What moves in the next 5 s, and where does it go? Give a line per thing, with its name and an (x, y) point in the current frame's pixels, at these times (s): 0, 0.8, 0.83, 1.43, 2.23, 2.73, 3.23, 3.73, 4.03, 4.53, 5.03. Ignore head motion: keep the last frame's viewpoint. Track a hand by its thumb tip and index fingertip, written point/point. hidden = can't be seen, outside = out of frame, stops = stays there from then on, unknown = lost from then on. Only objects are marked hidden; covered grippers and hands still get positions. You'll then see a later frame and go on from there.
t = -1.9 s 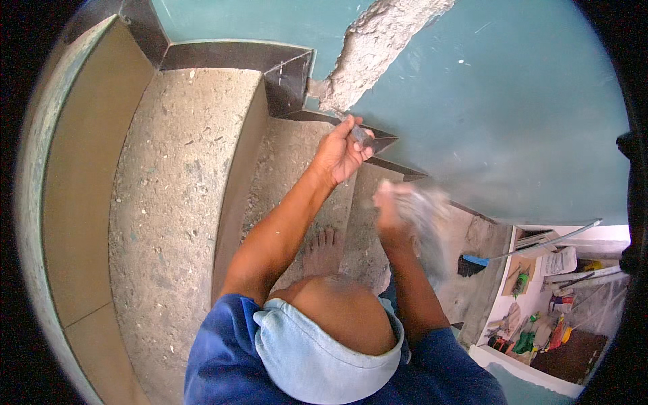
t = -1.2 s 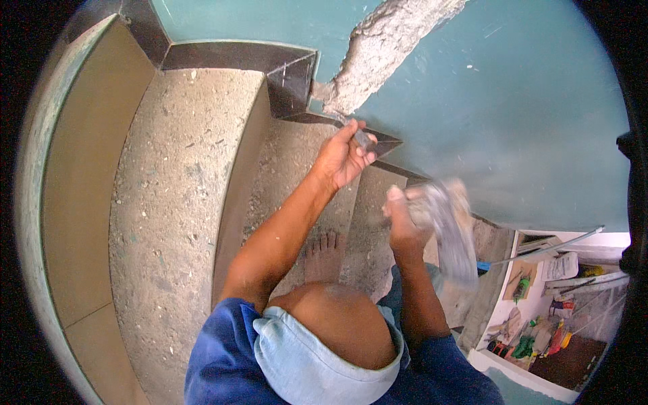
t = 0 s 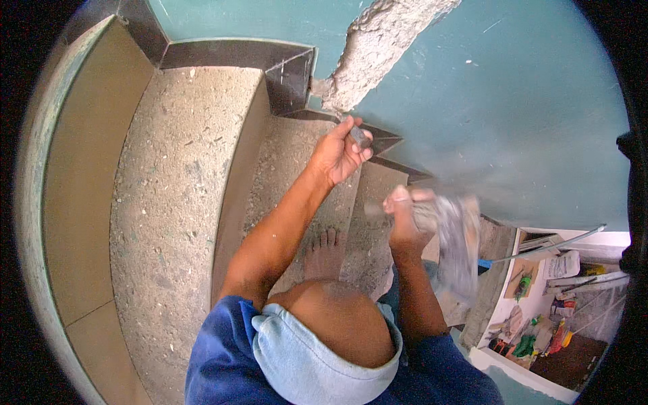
hatchet with wooden handle: (435, 223) (407, 216) (390, 197) (399, 197) (393, 190) (401, 203) (372, 182) (392, 184) (378, 179) (401, 188) (406, 213)
right hand: (378, 192)/(393, 182) (372, 184)/(380, 190) (368, 186)/(379, 189) (362, 188)/(373, 178) (364, 184)/(375, 179) (370, 197)/(382, 201) (358, 183)/(367, 176) (365, 185)/(378, 174) (357, 184)/(369, 185) (363, 174)/(366, 182) (374, 196)/(376, 206)

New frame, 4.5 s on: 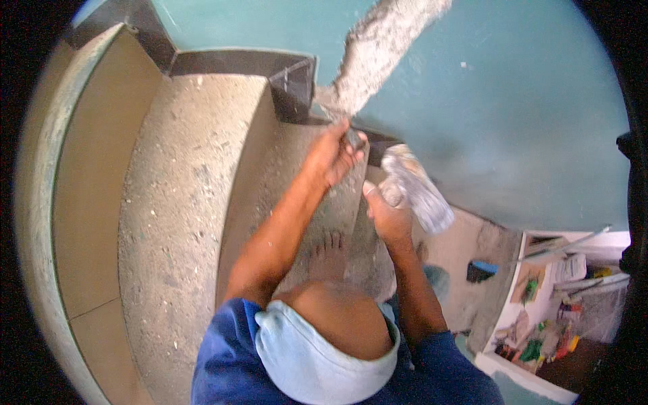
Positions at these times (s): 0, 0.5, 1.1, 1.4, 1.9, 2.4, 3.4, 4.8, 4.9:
metal chisel: (349, 133) (357, 140) (353, 137) (349, 134) (349, 135) (349, 133) (353, 151) (344, 141) (344, 140)
hatchet with wooden handle: (403, 192) (408, 217) (407, 209) (416, 207) (424, 213) (424, 227) (407, 214) (390, 214) (383, 211)
left hand: (344, 120)/(353, 122) (355, 126)/(361, 133) (348, 120)/(357, 126) (345, 120)/(353, 125) (345, 122)/(355, 124) (343, 119)/(350, 121) (356, 140)/(360, 146) (340, 129)/(351, 130) (341, 128)/(351, 129)
right hand: (366, 179)/(369, 187) (376, 199)/(379, 210) (370, 187)/(382, 183) (375, 195)/(385, 196) (379, 193)/(386, 192) (369, 194)/(379, 184) (381, 215)/(389, 223) (353, 192)/(357, 186) (352, 190)/(356, 187)

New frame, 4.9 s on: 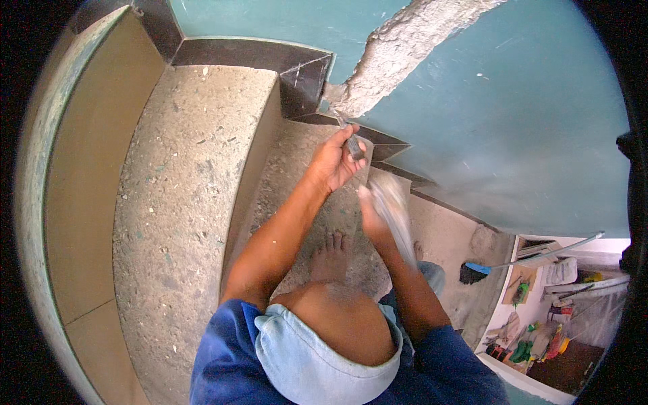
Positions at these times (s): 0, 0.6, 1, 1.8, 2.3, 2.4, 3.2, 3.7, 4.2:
metal chisel: (350, 140) (357, 136) (357, 136) (357, 134) (384, 175) (395, 199) (388, 255) stops
hatchet with wooden handle: (388, 213) (404, 185) (422, 212) (417, 222) (421, 221) (425, 226) (409, 249) stops
left hand: (348, 127)/(358, 129) (355, 125)/(363, 128) (353, 124)/(361, 128) (353, 121)/(361, 127) (393, 178)/(390, 181) (405, 207)/(396, 202) (340, 136)/(315, 107) (345, 154)/(337, 144) (351, 154)/(338, 119)
right hand: (358, 191)/(362, 188) (376, 182)/(381, 180) (371, 185)/(379, 186) (377, 182)/(383, 187) (402, 212)/(398, 209) (410, 214)/(404, 210) (400, 236)/(396, 236) (397, 238)/(392, 239) (394, 238)/(389, 238)

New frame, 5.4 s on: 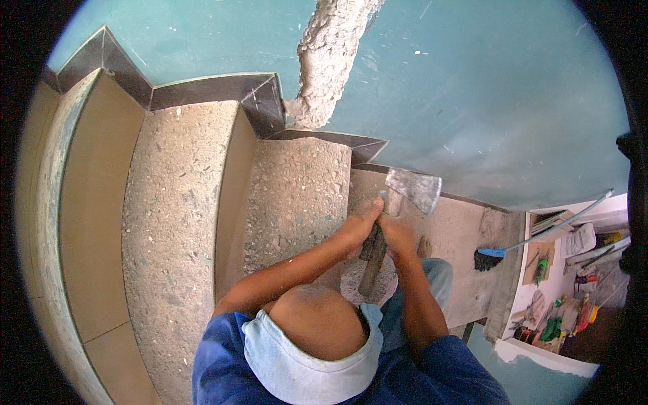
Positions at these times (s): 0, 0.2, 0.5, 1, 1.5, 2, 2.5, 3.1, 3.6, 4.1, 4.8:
metal chisel: (372, 233) (358, 223) (360, 222) (333, 194) (328, 185) (327, 151) (330, 152) (339, 146) stops
hatchet with wooden handle: (392, 210) (384, 204) (398, 205) (420, 246) (397, 267) (402, 241) (390, 247) (364, 196) (377, 196) (416, 239) (381, 198)
left hand: (379, 200)/(380, 204) (364, 194)/(370, 198) (361, 197)/(371, 201) (337, 179)/(341, 181) (327, 167)/(332, 175) (327, 133)/(333, 139) (336, 132)/(337, 141) (342, 125)/(343, 137) (345, 127)/(344, 140) (343, 128)/(344, 139) (340, 120)/(343, 134)
right hand: (377, 212)/(377, 216) (365, 202)/(366, 200) (375, 203)/(375, 200) (400, 238)/(400, 238) (375, 266)/(375, 270) (373, 242)/(378, 243) (362, 233)/(371, 235) (350, 198)/(357, 186) (354, 190)/(364, 189) (360, 203)/(365, 201) (351, 196)/(363, 183)

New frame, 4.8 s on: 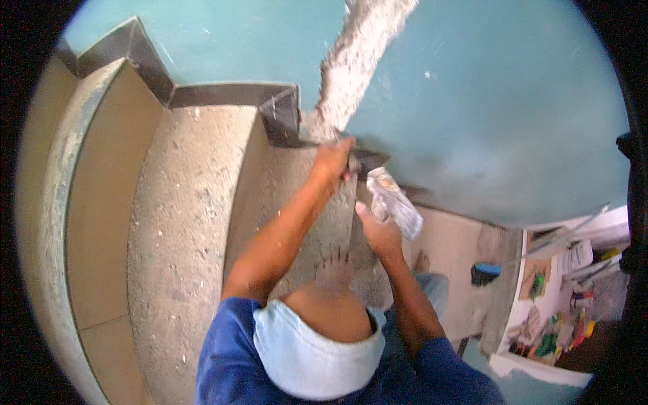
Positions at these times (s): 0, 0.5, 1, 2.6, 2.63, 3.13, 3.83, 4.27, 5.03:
metal chisel: (350, 159) (337, 165) (327, 165) (351, 145) (352, 144) (353, 131) (346, 171) (352, 137) (349, 129)
hatchet with wooden handle: (386, 209) (386, 225) (374, 250) (423, 233) (425, 234) (393, 184) (401, 202) (403, 189) (385, 161)
left hand: (351, 133)/(352, 147) (338, 143)/(337, 150) (325, 136)/(332, 145) (341, 123)/(349, 136) (341, 122)/(350, 135) (342, 115)/(352, 124) (336, 152)/(349, 160) (341, 124)/(351, 126) (339, 116)/(349, 118)
right hand: (358, 205)/(369, 194) (362, 220)/(375, 220) (350, 225)/(356, 217) (369, 209)/(376, 216) (369, 202)/(377, 209) (372, 180)/(377, 191) (374, 201)/(382, 211) (381, 196)/(383, 199) (375, 166)/(375, 175)

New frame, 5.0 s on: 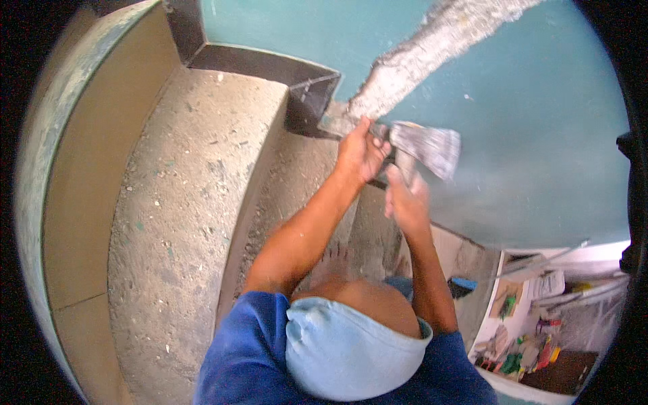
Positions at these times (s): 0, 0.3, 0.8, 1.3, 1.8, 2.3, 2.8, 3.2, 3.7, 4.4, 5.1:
metal chisel: (373, 128) (374, 127) (374, 122) (373, 124) (370, 122) (361, 128) (366, 150) (364, 147) stops
hatchet with wooden handle: (407, 165) (494, 218) (498, 213) (470, 187) (416, 158) (394, 157) (414, 190) (418, 204) (380, 186) (448, 233) (406, 201)
left hand: (365, 113)/(375, 117) (366, 114)/(377, 117) (365, 111)/(376, 113) (365, 110)/(376, 111) (368, 112)/(379, 117) (356, 119)/(368, 123) (360, 139)/(370, 144) (357, 133)/(368, 139) stops
right hand: (398, 168)/(395, 177) (461, 185)/(446, 173) (480, 174)/(461, 165) (458, 166)/(429, 167) (423, 157)/(405, 168) (399, 158)/(388, 178) (415, 187)/(394, 199) (380, 202)/(386, 203) (378, 191)/(376, 201) (420, 223)/(399, 211) (399, 198)/(379, 206)

